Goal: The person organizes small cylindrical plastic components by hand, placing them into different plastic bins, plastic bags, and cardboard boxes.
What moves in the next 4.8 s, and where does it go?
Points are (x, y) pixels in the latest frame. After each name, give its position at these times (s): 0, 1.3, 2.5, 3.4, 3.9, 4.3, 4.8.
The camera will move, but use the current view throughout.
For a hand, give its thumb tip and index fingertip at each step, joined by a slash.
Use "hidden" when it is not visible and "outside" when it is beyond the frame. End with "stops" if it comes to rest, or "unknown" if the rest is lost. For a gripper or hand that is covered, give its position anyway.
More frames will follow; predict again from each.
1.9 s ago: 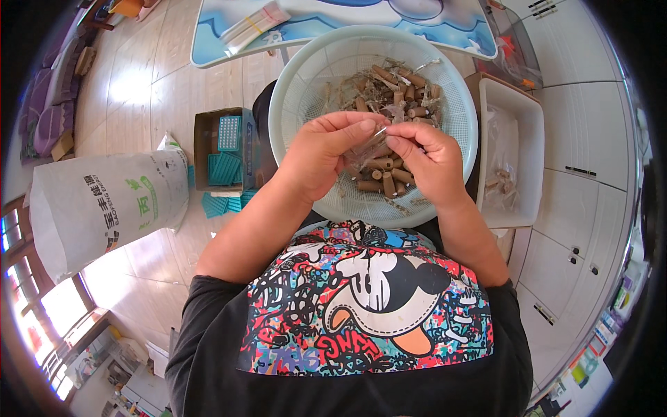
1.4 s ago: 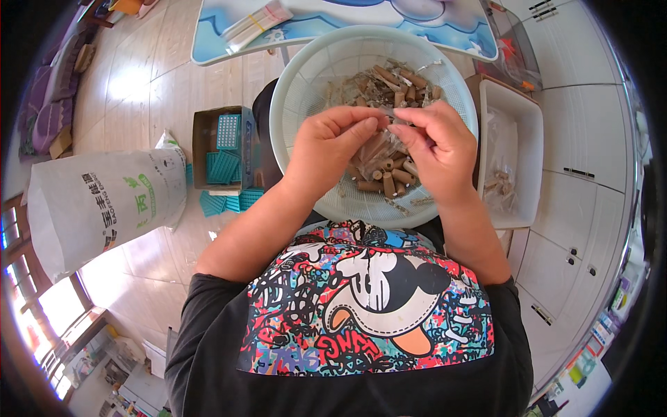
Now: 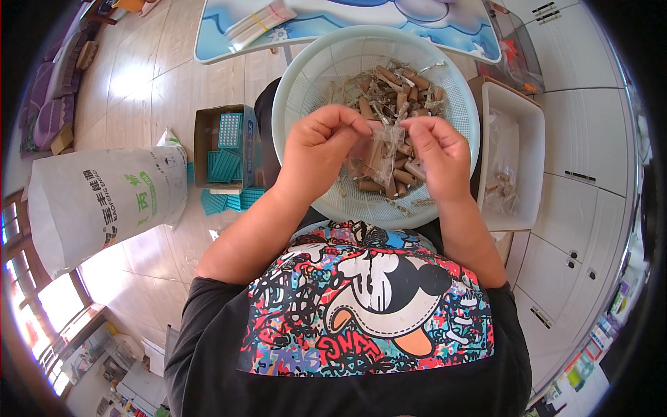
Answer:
brown cylindrical component with wire: hidden hidden (357, 140) (380, 134) (385, 134) (384, 137) (404, 134)
left hand: (356, 128)/(366, 130) (344, 155)/(346, 147) (369, 111)/(367, 118) (387, 124)/(381, 133) (386, 142)/(387, 132) (389, 144)/(391, 137) (254, 34)/(223, 28)
right hand: (412, 130)/(408, 125) (495, 140)/(494, 133) (404, 147)/(402, 146) (411, 134)/(409, 139) (439, 126)/(432, 130) (402, 149)/(405, 141) (415, 138)/(413, 124)

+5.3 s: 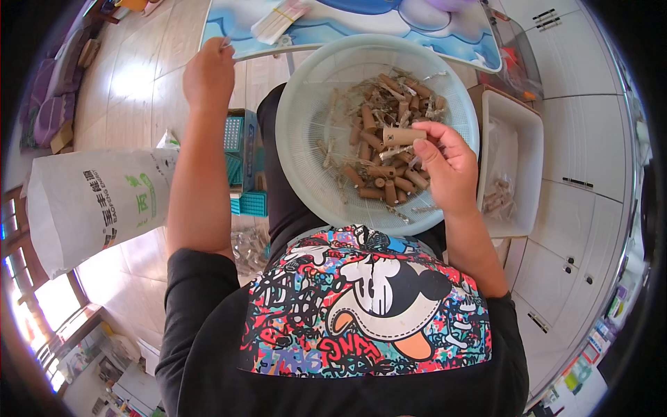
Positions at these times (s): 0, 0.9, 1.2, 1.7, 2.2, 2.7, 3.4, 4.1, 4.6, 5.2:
brown cylindrical component with wire: (404, 137) (398, 142) (387, 145) (373, 146) (370, 152) (370, 158) (371, 155) (380, 163) (378, 166) (495, 151)
small clear plastic bag: (228, 44) (375, 148) (381, 153) (379, 154) (373, 158) (374, 158) (377, 152) (382, 161) (381, 163) (495, 149)
left hand: (235, 47)/(232, 46) (378, 158)/(379, 143) (384, 158)/(385, 143) (383, 158)/(386, 138) (384, 149)/(386, 134) (377, 132)/(386, 125) (367, 129)/(374, 126) (362, 132)/(367, 131) (361, 139)/(370, 140) (374, 150)/(383, 142)
right hand: (417, 143)/(416, 127) (414, 146)/(413, 130) (400, 150)/(398, 133) (407, 151)/(403, 133) (399, 156)/(397, 142) (398, 151)/(398, 138) (460, 108)/(447, 111) (409, 140)/(405, 139) (406, 142)/(403, 142) (512, 152)/(511, 150)

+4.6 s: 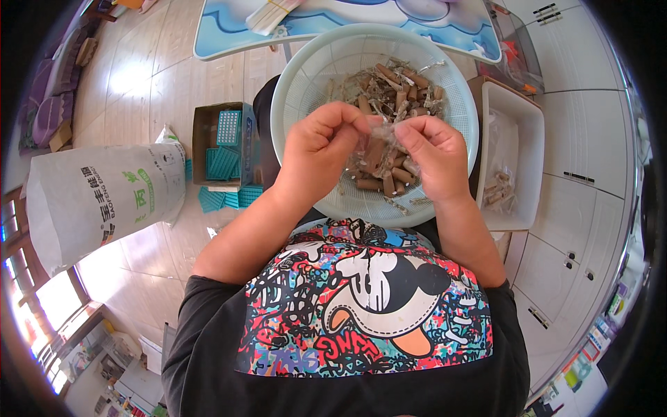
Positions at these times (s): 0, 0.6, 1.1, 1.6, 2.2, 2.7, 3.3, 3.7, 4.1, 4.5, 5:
brown cylindrical component with wire: (374, 154) (495, 143) hidden hidden hidden hidden hidden hidden hidden hidden hidden
small clear plastic bag: (377, 151) (495, 141) hidden hidden hidden hidden hidden hidden hidden hidden hidden
brown cylindrical component with wire: hidden hidden hidden (378, 142) (381, 128) (381, 134) (391, 134) (387, 130) (402, 126) (401, 130) (425, 112)
small clear plastic bag: hidden hidden hidden hidden hidden hidden hidden hidden hidden (238, 31) (352, 100)
left hand: (356, 127)/(366, 127) (370, 139)/(380, 131) (364, 140)/(368, 131) (383, 137)/(388, 135) (383, 133)/(386, 115) (393, 146)/(402, 132) (386, 125)/(385, 126) (390, 142)/(391, 123) (259, 20)/(230, 19) (233, 29)/(231, 27) (329, 112)/(328, 112)
right hand: (403, 130)/(399, 131) (512, 143)/(511, 141) (494, 146)/(492, 141) (412, 138)/(410, 134) (422, 142)/(418, 130) (457, 122)/(456, 117) (399, 148)/(402, 128) (404, 140)/(403, 122) (415, 137)/(417, 120) (414, 144)/(418, 127) (436, 135)/(449, 112)

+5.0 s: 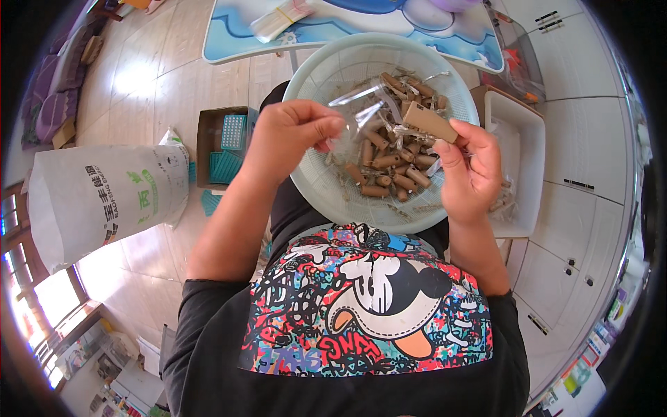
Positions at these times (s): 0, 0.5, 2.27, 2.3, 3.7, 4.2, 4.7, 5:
brown cylindrical component with wire: (430, 123) (450, 118) (419, 130) (421, 128) (396, 153) (394, 156) (389, 167) (387, 152)
small clear plastic bag: (360, 109) (375, 141) (364, 145) (364, 145) (384, 159) (388, 160) (389, 172) (395, 150)
left hand: (337, 121)/(336, 121) (355, 139)/(356, 142) (344, 131)/(335, 134) (344, 131)/(335, 132) (379, 163)/(392, 135) (385, 168)/(390, 157) (393, 171)/(400, 163) (385, 147)/(395, 138)
right hand: (440, 145)/(454, 123) (460, 138)/(471, 120) (427, 149)/(439, 132) (428, 148)/(439, 131) (417, 152)/(411, 137) (415, 160)/(409, 144) (404, 164)/(403, 159) (414, 159)/(414, 141)

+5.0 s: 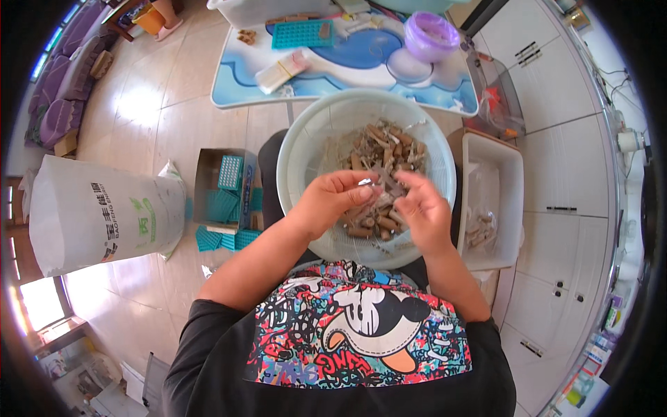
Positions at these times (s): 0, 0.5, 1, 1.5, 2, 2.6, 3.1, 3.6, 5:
brown cylindrical component with wire: (370, 195) (371, 199) (367, 205) (365, 205) (368, 208) (360, 213) (397, 196) hidden hidden
small clear plastic bag: (377, 193) (375, 193) (370, 201) (373, 199) (370, 206) (364, 208) (398, 191) hidden hidden
left hand: (369, 190)/(378, 182) (365, 183)/(374, 176) (369, 184)/(378, 177) (365, 184)/(373, 179) (359, 185)/(365, 180) (348, 190)/(355, 193) (358, 176)/(360, 172) (367, 221)/(364, 210) (362, 193)/(370, 188)
right hand: (393, 200)/(394, 184) (385, 199)/(388, 185) (385, 188)/(390, 175) (441, 151)/(434, 152) (390, 188)/(389, 183) (405, 185)/(400, 183) (424, 184)/(422, 184) (509, 218)/(509, 217) (412, 178)/(410, 177)

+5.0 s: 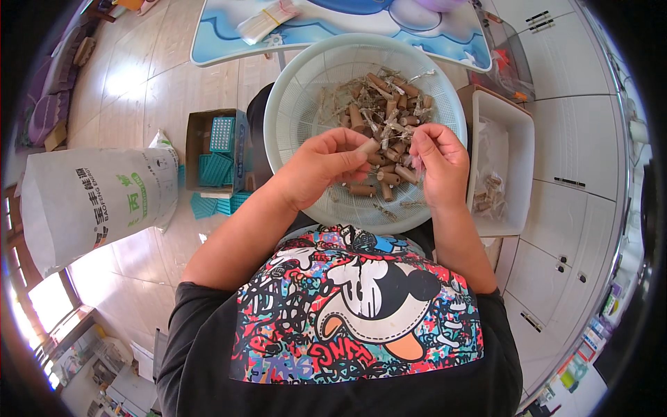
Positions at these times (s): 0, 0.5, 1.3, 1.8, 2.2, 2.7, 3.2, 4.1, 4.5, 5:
brown cylindrical component with wire: (368, 148) (375, 148) (368, 152) (376, 159) (382, 154) (390, 143) (396, 133) (417, 128) (418, 129) (429, 130)
small clear plastic bag: hidden hidden hidden hidden hidden hidden (240, 65) (345, 117) (370, 131) (384, 127)
left hand: (362, 150)/(370, 144) (369, 148)/(372, 145) (356, 136)/(369, 147) (364, 143)/(375, 154) (337, 106)/(337, 105) (246, 28)/(239, 30) (233, 44)/(236, 51) (325, 117)/(322, 114) (362, 128)/(358, 129) (370, 120)/(369, 119)
right hand: (420, 133)/(417, 132) (384, 162)/(388, 160) (412, 155)/(407, 131) (386, 170)/(380, 146) (395, 161)/(392, 146) (403, 155)/(401, 135) (406, 144)/(411, 125) (427, 139)/(429, 121) (428, 142)/(431, 123) (440, 144)/(443, 125)

